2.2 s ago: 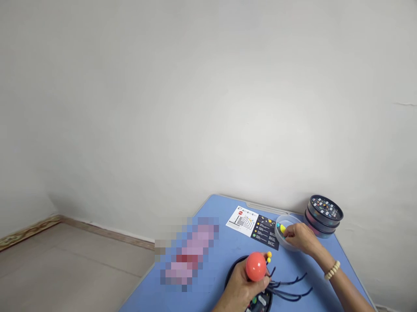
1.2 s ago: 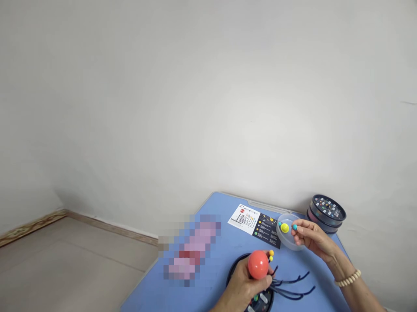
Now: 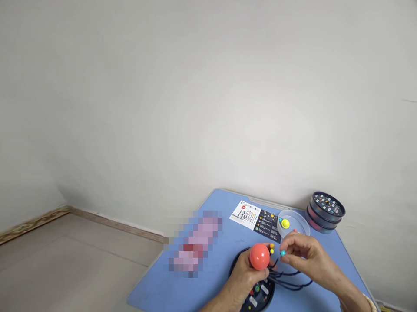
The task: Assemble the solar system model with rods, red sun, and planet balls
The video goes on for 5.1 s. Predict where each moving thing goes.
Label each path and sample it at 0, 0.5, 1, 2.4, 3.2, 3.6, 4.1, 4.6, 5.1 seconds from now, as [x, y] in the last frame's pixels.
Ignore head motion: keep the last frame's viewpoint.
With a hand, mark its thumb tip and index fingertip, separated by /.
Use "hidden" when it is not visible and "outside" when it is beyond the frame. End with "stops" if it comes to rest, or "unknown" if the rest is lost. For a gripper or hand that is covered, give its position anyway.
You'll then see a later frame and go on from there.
small blue planet ball: [281, 220] [281, 220] [281, 220] [281, 220] [281, 220] [281, 220] [288, 228] [296, 237] [289, 256]
left hand: [271, 275]/[275, 250] [280, 267]/[275, 250] [282, 267]/[276, 251] [284, 268]/[278, 251] [281, 269]/[276, 251] [281, 270]/[276, 261] [279, 272]/[275, 256] [278, 283]/[279, 279] [279, 280]/[278, 281]
right hand: [280, 257]/[280, 254] [283, 255]/[277, 256] [283, 253]/[278, 253] [282, 257]/[273, 259] [301, 230]/[298, 229] [290, 226]/[286, 231] [278, 216]/[280, 217] [294, 237]/[293, 234] [290, 256]/[284, 254]

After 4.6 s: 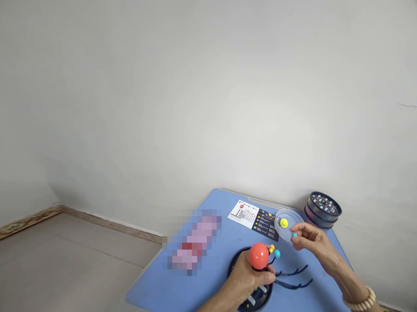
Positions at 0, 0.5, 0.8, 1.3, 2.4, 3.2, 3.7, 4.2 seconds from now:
small blue planet ball: [294, 236] [287, 254] [291, 257] [294, 233] hidden hidden hidden [293, 225]
small red planet ball: [292, 230] [292, 230] [292, 230] [292, 230] [292, 230] hidden hidden [287, 254]
right hand: [292, 236]/[292, 233] [288, 254]/[282, 253] [290, 260]/[287, 259] [295, 234]/[292, 234] [296, 226]/[295, 231] [295, 222]/[289, 224] [292, 226]/[289, 230] [287, 254]/[286, 257]

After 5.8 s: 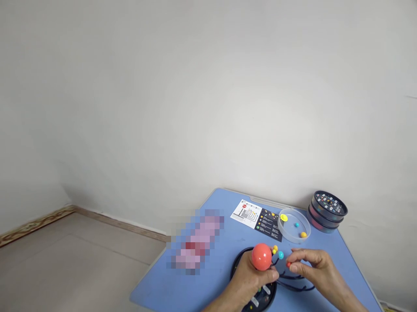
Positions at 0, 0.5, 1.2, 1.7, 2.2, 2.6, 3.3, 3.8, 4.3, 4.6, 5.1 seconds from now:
left hand: [280, 277]/[274, 280] [280, 276]/[273, 279] [280, 276]/[273, 280] [280, 277]/[274, 281] [281, 277]/[278, 273] [282, 277]/[279, 268] [282, 282]/[276, 278] [283, 282]/[280, 262] [282, 280]/[279, 264] [283, 279]/[277, 268] [277, 289]/[271, 269]
right hand: [287, 266]/[286, 267] [289, 260]/[288, 266] [287, 270]/[286, 267] [284, 271]/[284, 272] [285, 272]/[281, 277] [285, 274]/[281, 280] [286, 274]/[283, 280] [287, 268]/[286, 278] [285, 267]/[287, 277] [283, 268]/[284, 275] [310, 236]/[307, 236]

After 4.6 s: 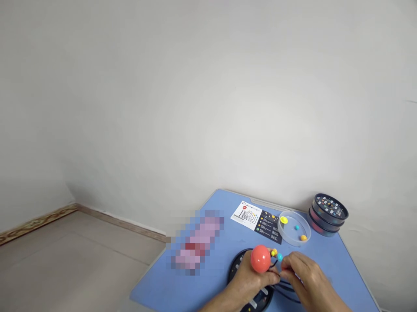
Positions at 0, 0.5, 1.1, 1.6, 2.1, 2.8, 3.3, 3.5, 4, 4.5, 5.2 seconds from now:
yellow ringed planet: [283, 220] [283, 220] [283, 220] [283, 220] [283, 220] [283, 220] [283, 220] [283, 220] [283, 220] [282, 218] [293, 225]
left hand: [282, 281]/[277, 270] [277, 292]/[271, 271] [276, 292]/[273, 272] [277, 287]/[275, 268] stops
right hand: [283, 270]/[283, 278] [311, 239]/[307, 239] [293, 225]/[296, 226] [294, 225]/[293, 228] [297, 225]/[291, 223] [299, 229]/[293, 231] [294, 233]/[297, 232] [294, 234]/[295, 233] [292, 225]/[295, 226] [281, 222]/[283, 218] [293, 230]/[291, 230]

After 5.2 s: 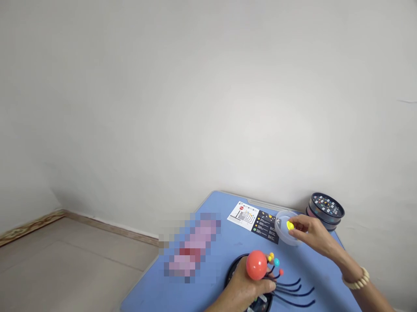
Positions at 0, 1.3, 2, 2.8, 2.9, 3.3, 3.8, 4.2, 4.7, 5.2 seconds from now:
yellow ringed planet: [290, 226] [303, 272] [306, 276] [303, 273] [303, 274] [302, 275] [304, 276] [304, 275] [304, 271] [303, 275]
left hand: [275, 289]/[271, 275] [280, 287]/[270, 276] [275, 296]/[276, 272] [277, 289]/[274, 277] [277, 290]/[273, 277] [278, 291]/[275, 277] [277, 289]/[276, 278] [276, 288]/[274, 269] [248, 286]/[246, 252] [288, 285]/[293, 271]
right hand: [291, 230]/[288, 230] [305, 278]/[292, 269] [307, 285]/[294, 272] [305, 276]/[295, 280] [305, 276]/[296, 283] [304, 279]/[294, 278] [306, 285]/[293, 272] [304, 284]/[293, 273] [304, 278]/[292, 263] [303, 285]/[292, 270]

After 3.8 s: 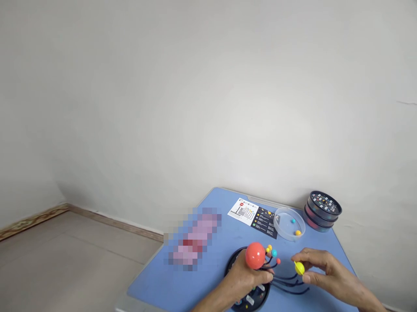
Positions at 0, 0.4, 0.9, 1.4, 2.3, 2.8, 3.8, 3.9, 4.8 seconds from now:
left hand: [274, 279]/[273, 269] [273, 278]/[271, 262] [247, 276]/[245, 245] [285, 278]/[290, 265] [287, 274]/[291, 282] [287, 275]/[292, 283] [288, 276]/[293, 284] [289, 276]/[294, 289] [284, 273]/[291, 284]
right hand: [301, 276]/[289, 265] [299, 275]/[289, 265] [299, 269]/[289, 256] [299, 275]/[288, 262] [300, 270]/[289, 261] [296, 274]/[287, 264] [295, 276]/[287, 268] [294, 275]/[286, 267] [294, 274]/[284, 262]

